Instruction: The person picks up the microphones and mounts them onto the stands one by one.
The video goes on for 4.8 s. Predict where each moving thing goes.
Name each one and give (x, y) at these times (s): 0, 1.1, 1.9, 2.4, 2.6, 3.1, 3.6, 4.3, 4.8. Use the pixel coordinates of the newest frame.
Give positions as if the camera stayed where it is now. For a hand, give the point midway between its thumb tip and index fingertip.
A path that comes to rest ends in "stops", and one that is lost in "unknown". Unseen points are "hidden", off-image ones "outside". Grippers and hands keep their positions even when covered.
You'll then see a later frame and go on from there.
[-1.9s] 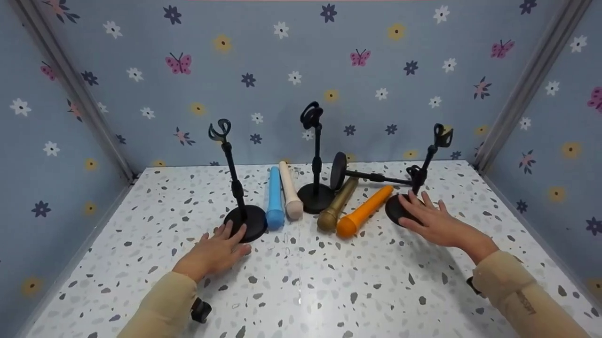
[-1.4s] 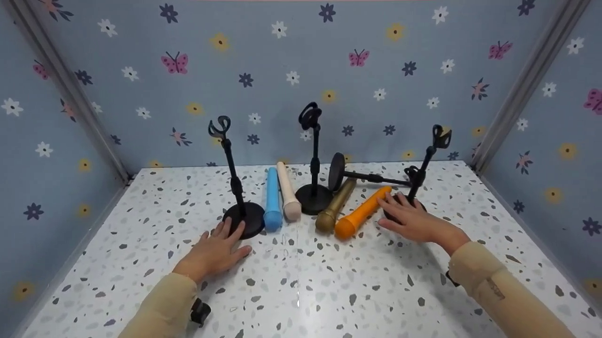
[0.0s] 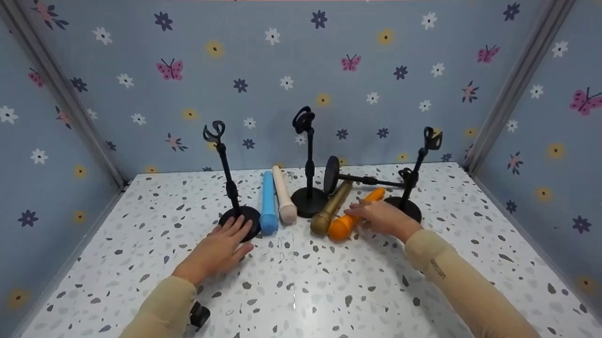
orange microphone: (352, 219) (343, 231) (361, 210) (370, 207) (371, 208) (373, 209) stops
black microphone stand: (231, 191) (231, 191) (231, 191) (231, 191) (231, 191) (231, 191) (231, 190) (229, 197) (230, 209)
right hand: (348, 216) (335, 227) (347, 211) (356, 209) (357, 211) (359, 212) (362, 211) stops

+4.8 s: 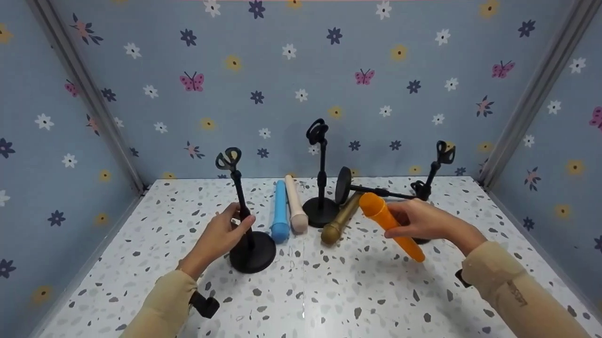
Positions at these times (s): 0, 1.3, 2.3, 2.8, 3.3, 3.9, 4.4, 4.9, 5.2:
orange microphone: (388, 223) (397, 221) (383, 206) (382, 192) (370, 183) (371, 168) (372, 149) (391, 120) (382, 123)
black microphone stand: (245, 216) (304, 235) (326, 231) stops
left hand: (246, 211) (309, 229) (330, 228) (327, 205) (330, 199) (331, 187) (329, 192) stops
right hand: (375, 225) (382, 222) (368, 206) (367, 193) (357, 180) (356, 162) (356, 144) (373, 115) (356, 125)

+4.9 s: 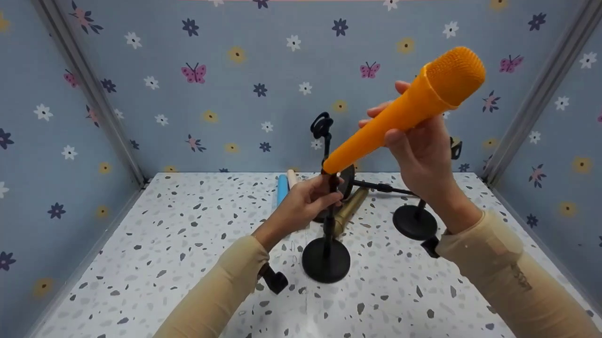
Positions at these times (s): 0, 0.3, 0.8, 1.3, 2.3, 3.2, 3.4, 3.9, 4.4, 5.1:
orange microphone: (403, 113) (394, 116) (357, 135) (357, 110) (365, 148) (361, 142) (357, 146) (356, 152) (350, 156) (349, 154)
right hand: (384, 107) (366, 117) (327, 146) (328, 142) (331, 156) (333, 148) (330, 152) (329, 157) (325, 159) (332, 152)

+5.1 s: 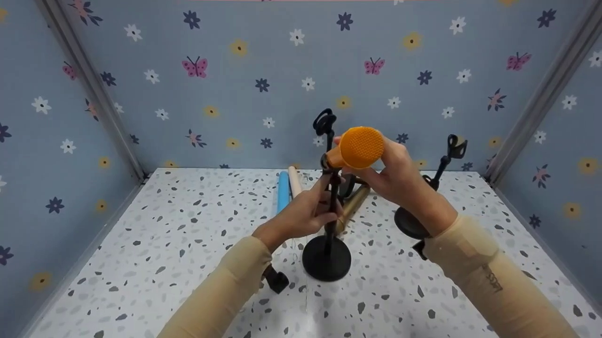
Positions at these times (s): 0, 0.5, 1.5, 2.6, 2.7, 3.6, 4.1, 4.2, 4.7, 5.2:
left hand: (332, 188) (331, 188) (333, 193) (334, 195) (334, 196) (334, 196) (334, 196) (333, 197) (332, 206) (335, 210)
right hand: (336, 150) (333, 154) (353, 165) (336, 247) (335, 250) (338, 257) stops

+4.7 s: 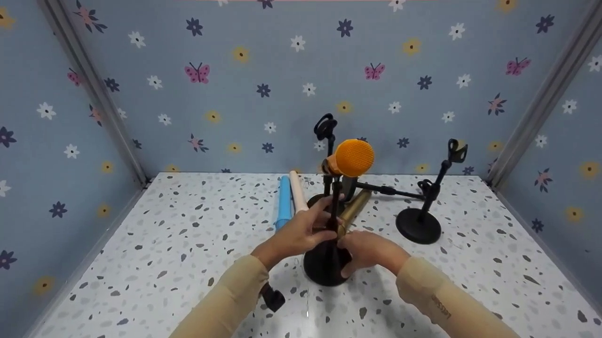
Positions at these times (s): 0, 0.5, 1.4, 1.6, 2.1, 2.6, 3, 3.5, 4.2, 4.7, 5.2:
left hand: (333, 210) (336, 214) (336, 212) (335, 212) (334, 216) (334, 215) (333, 217) (334, 223) stops

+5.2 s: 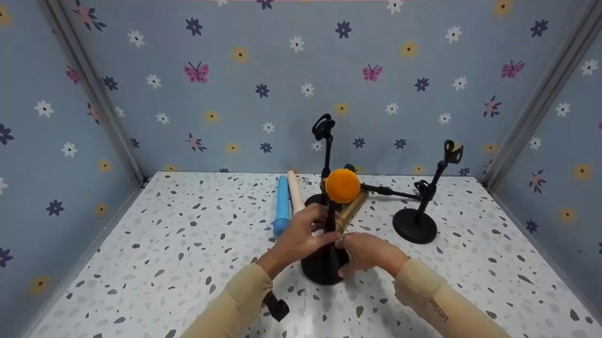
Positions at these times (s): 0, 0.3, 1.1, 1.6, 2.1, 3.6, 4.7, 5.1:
orange microphone: (340, 186) (340, 186) (340, 186) (340, 186) (340, 186) (340, 186) (337, 184) (324, 187)
black microphone stand: (329, 234) (329, 235) (329, 235) (328, 234) (329, 234) (327, 233) (328, 233) (316, 235)
left hand: (332, 223) (331, 223) (330, 223) (329, 226) (330, 226) (326, 246) (319, 263) (309, 267)

